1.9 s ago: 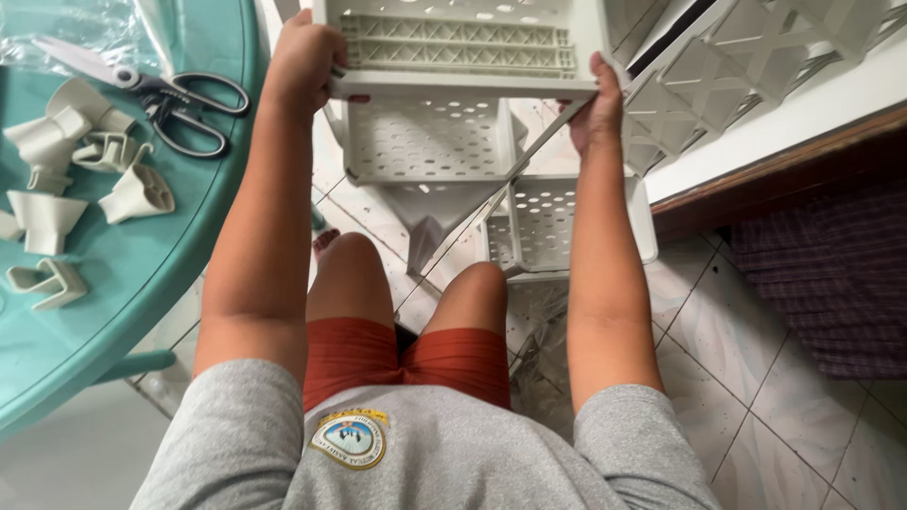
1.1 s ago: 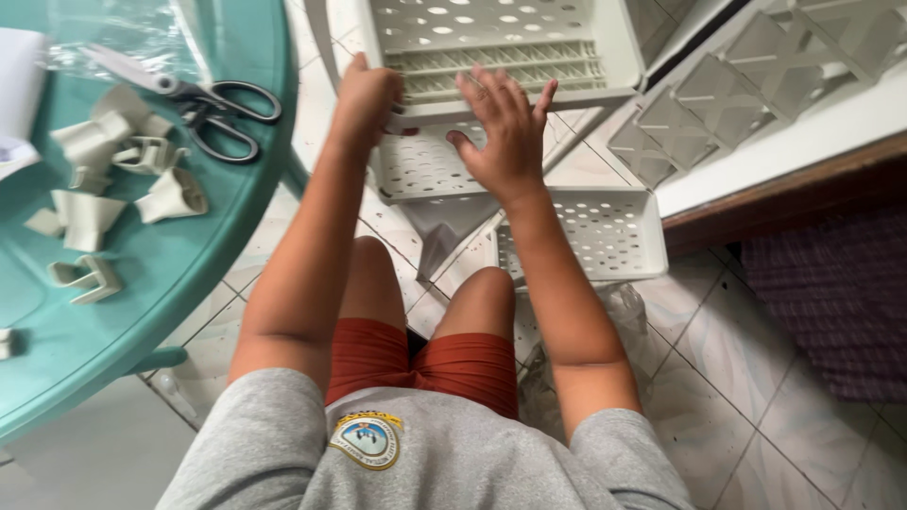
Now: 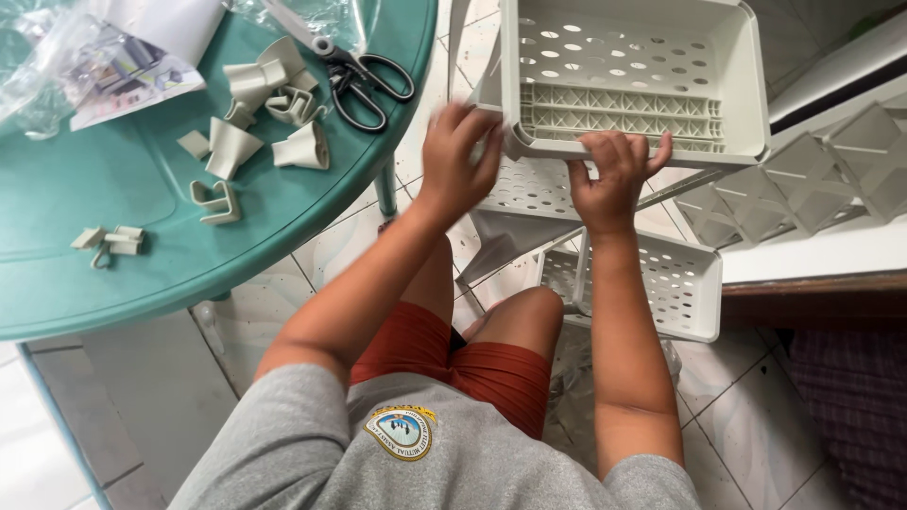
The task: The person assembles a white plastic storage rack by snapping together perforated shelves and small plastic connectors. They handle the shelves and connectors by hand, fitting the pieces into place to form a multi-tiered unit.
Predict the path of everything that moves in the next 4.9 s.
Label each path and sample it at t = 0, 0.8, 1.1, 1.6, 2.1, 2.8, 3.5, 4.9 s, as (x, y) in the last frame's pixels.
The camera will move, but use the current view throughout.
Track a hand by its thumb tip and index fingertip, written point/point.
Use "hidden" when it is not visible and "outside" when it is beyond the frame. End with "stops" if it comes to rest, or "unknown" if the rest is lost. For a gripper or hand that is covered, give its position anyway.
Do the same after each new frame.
white perforated shelf basket: (631, 74) (644, 90) (642, 100) (643, 103) (645, 108) (634, 97) (627, 98) (673, 117)
white perforated base basket: (531, 184) (531, 184) (531, 184) (531, 184) (531, 184) (531, 184) (531, 184) (554, 186)
white ribbed plastic support post: (621, 96) (663, 72) (496, 177) (497, 174) (510, 177) (493, 180) (489, 186) (610, 226)
white ribbed plastic support post: (621, 119) (634, 129) (630, 124) (631, 125) (633, 126) (625, 127) (619, 130) (690, 119)
white ribbed plastic support post: (621, 140) (632, 143) hidden hidden hidden hidden hidden (714, 126)
left hand: (493, 134)/(493, 128) (537, 79)/(534, 67) (433, 150)/(438, 133) (492, 157)/(475, 156) (517, 163)/(495, 152) (524, 162)/(507, 146) (522, 183)/(506, 147) (557, 222)/(565, 218)
right hand: (562, 151)/(579, 144) (572, 150)/(587, 143) (571, 138)/(586, 136) (577, 151)/(586, 138) (577, 151)/(587, 137) (576, 152)/(587, 139) (591, 162)/(583, 121) (637, 214)/(654, 210)

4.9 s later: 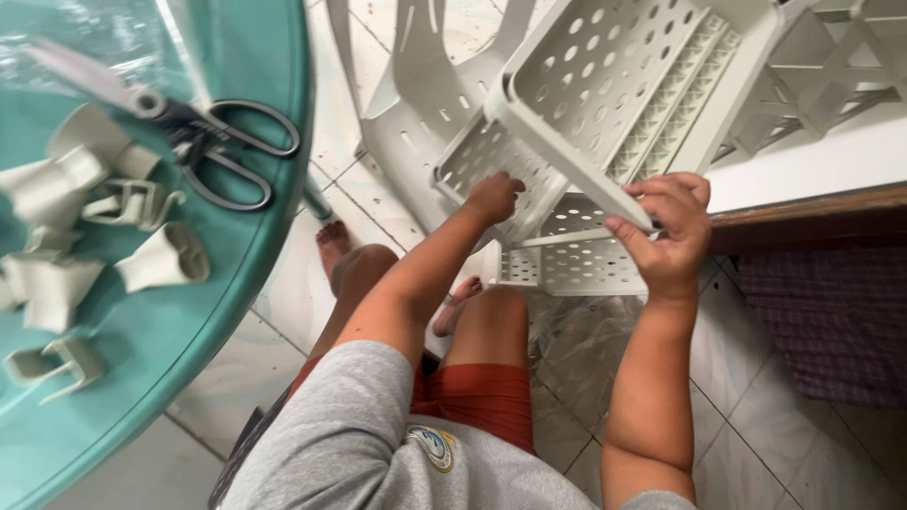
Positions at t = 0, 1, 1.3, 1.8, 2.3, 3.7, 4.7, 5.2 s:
white perforated shelf basket: (638, 92) (582, 94) (577, 103) (577, 103) (577, 103) (574, 110) (577, 105) (591, 93)
white perforated base basket: (503, 173) (497, 197) (482, 213) stops
white ribbed plastic support post: (574, 237) (607, 249) (597, 345) stops
white ribbed plastic support post: (660, 96) (580, 95) (563, 101) (563, 101) (563, 101) (554, 94) (553, 87) (562, 68)
white ribbed plastic support post: (692, 102) (618, 110) (597, 103) (684, 90) (382, 245) (439, 225) (448, 225) (465, 231)
left hand: (514, 198)/(523, 191) (449, 193)/(438, 189) (438, 160)/(456, 166) (456, 189)/(460, 199) (400, 202)/(394, 138) (462, 210)/(443, 180) (468, 215)/(451, 184) (483, 226)/(472, 194)
right hand: (604, 221)/(625, 214) (687, 157)/(673, 162) (550, 138)/(592, 102) (635, 98)/(672, 89) (444, 286)/(456, 274) (503, 194)/(518, 171) (515, 205)/(516, 172) (545, 131)/(587, 98)

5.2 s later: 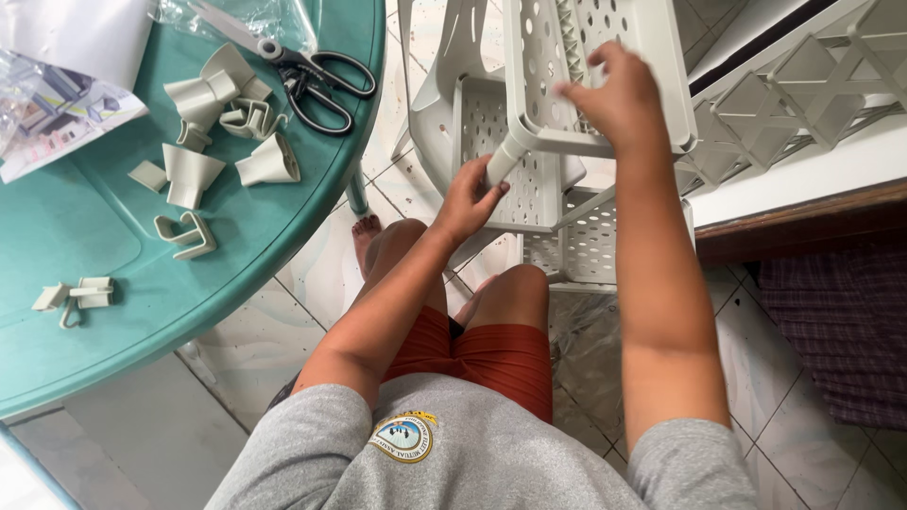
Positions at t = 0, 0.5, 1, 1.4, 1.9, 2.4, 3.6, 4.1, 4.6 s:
white perforated shelf basket: (598, 64) (591, 49) (576, 24) outside (551, 11) outside (571, 3) (568, 11) (576, 16)
white perforated base basket: (510, 156) (506, 141) (505, 129) (470, 119) (481, 131) (503, 131) stops
white ribbed plastic support post: (595, 203) (627, 162) (627, 138) (608, 109) hidden hidden hidden hidden hidden
white ribbed plastic support post: (572, 50) (681, 67) (442, 83) (394, 13) (391, 67) (409, 60) (418, 70) (437, 76) (438, 75)
white ribbed plastic support post: (495, 170) (557, 190) (548, 182) (539, 154) (568, 171) (580, 166) stops
left hand: (506, 185)/(496, 157) (562, 208)/(547, 189) (451, 69)/(442, 40) (412, 32)/outside (405, 72)/(391, 40) (420, 71)/(410, 37) (429, 78)/(420, 47) (446, 85)/(440, 54) (448, 80)/(441, 47)
right hand: (560, 93)/(594, 64) (688, 86)/(679, 76) (468, 181)/(474, 171) (474, 40)/(500, 9) (534, 93)/(540, 77) (549, 83)/(558, 66) (559, 78)/(563, 62) (555, 79)/(562, 63) (561, 84)/(568, 67)

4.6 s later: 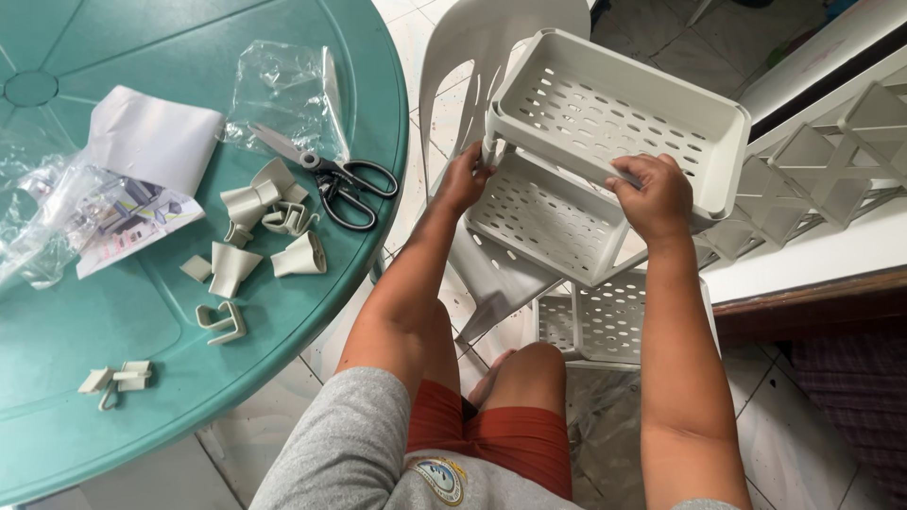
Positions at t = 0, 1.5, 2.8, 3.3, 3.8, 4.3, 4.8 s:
white perforated shelf basket: (621, 122) (604, 108) (607, 124) (613, 144) (635, 141) (620, 127) (629, 139)
white perforated base basket: (550, 220) (550, 220) (553, 201) (546, 227) (544, 224) (544, 224) (524, 219)
white ribbed plastic support post: (485, 163) (489, 164) (495, 164) (492, 215) (505, 219) (520, 225) (540, 241)
white ribbed plastic support post: (628, 264) (633, 236) (647, 239) (672, 246) (675, 218) (675, 218) (667, 214)
left hand: (494, 168)/(488, 139) (623, 180)/(656, 171) (500, 80)/(486, 77) (505, 135)/(503, 138) (507, 201)/(504, 178) (525, 237)/(525, 224) (542, 257)/(541, 233)
right hand: (607, 182)/(614, 167) (637, 219)/(652, 200) (674, 183)/(682, 149) (740, 154)/(735, 153) (557, 147)/(556, 150) (510, 142)/(540, 136) (527, 142)/(567, 117)

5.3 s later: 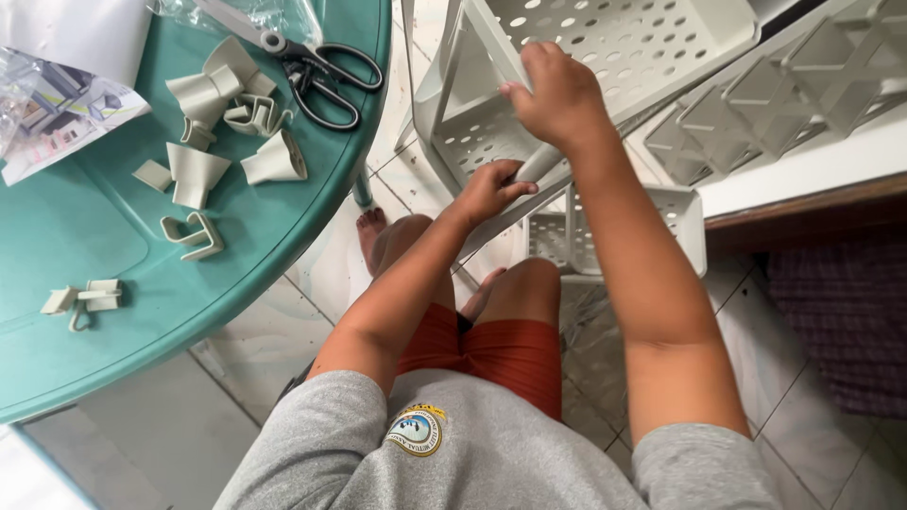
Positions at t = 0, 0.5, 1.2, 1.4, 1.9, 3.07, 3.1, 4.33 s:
white perforated shelf basket: (612, 42) (603, 52) (604, 45) (605, 47) (611, 69) (623, 41) (622, 36) (611, 35)
white perforated base basket: (496, 142) (494, 145) (494, 145) (502, 153) (527, 167) (516, 128) (516, 128) (515, 118)
white ribbed plastic support post: hidden hidden hidden hidden (491, 40) (469, 2) (469, 2) (460, 14)
white ribbed plastic support post: (527, 173) (530, 183) (535, 176) (540, 187) (608, 195) (645, 156) (645, 156) hidden
white ribbed plastic support post: (446, 78) (447, 79) (447, 79) (448, 78) (504, 172) (528, 169) (526, 163) (561, 170)
left hand: (530, 191)/(520, 179) (533, 196)/(526, 185) (531, 185)/(527, 167) (452, 132)/(454, 126) (516, 160)/(520, 131) (536, 179)/(536, 157) (537, 180)/(536, 157) (569, 189)/(558, 185)
right hand: (504, 88)/(527, 68) (548, 54)/(569, 51) (525, 94)/(537, 87) (529, 129)/(532, 103) (639, 153)/(604, 132) (534, 29)/(598, 6) (537, 28)/(601, 6) (553, 71)/(579, 74)

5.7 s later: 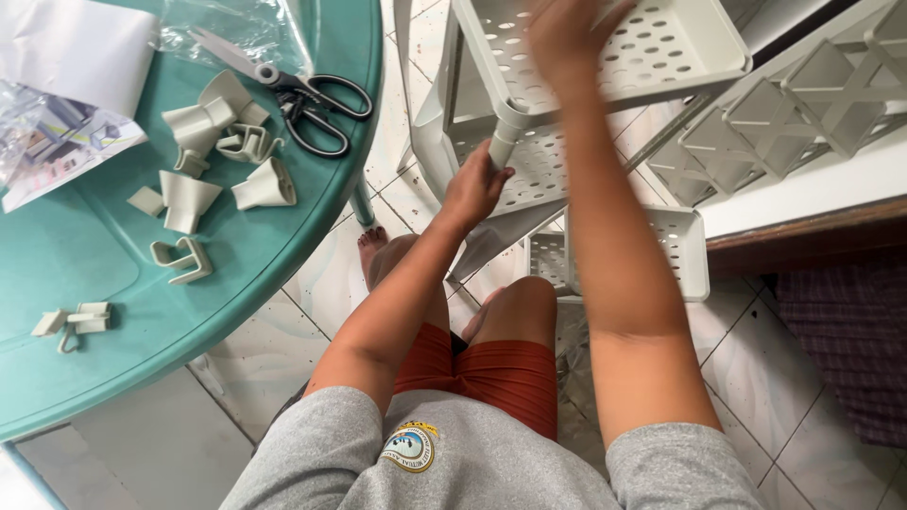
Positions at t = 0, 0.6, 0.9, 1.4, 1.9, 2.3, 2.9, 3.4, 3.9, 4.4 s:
white perforated shelf basket: (609, 42) (601, 61) (591, 63) (583, 52) (586, 64) (586, 69) (585, 72) (562, 101) (570, 76) hidden
white perforated base basket: (522, 163) (500, 154) (494, 156) (489, 143) (489, 143) (489, 143) (489, 143) (493, 188) (523, 186) (508, 204)
white ribbed plastic support post: (496, 159) (503, 168) (499, 175) (513, 189) (513, 189) (513, 189) (513, 189) (489, 232) (465, 192) (457, 139)
white ribbed plastic support post: hidden hidden hidden hidden hidden hidden hidden hidden (438, 101) (565, 112)
white ribbed plastic support post: (445, 71) (445, 77) (437, 81) (445, 84) (445, 84) (445, 84) (445, 84) (419, 135) (429, 108) (400, 112)
white ribbed plastic support post: (663, 139) (642, 131) (625, 124) hidden hidden hidden hidden hidden (645, 166) (637, 137)
left hand: (510, 172)/(497, 141) (515, 180)/(506, 166) (468, 179)/(474, 164) (473, 219)/(487, 198) (472, 214)/(480, 213) (473, 214)/(483, 212) (473, 203)/(482, 197) (488, 141)/(477, 128) (462, 132)/(467, 113) (475, 150)/(466, 146)

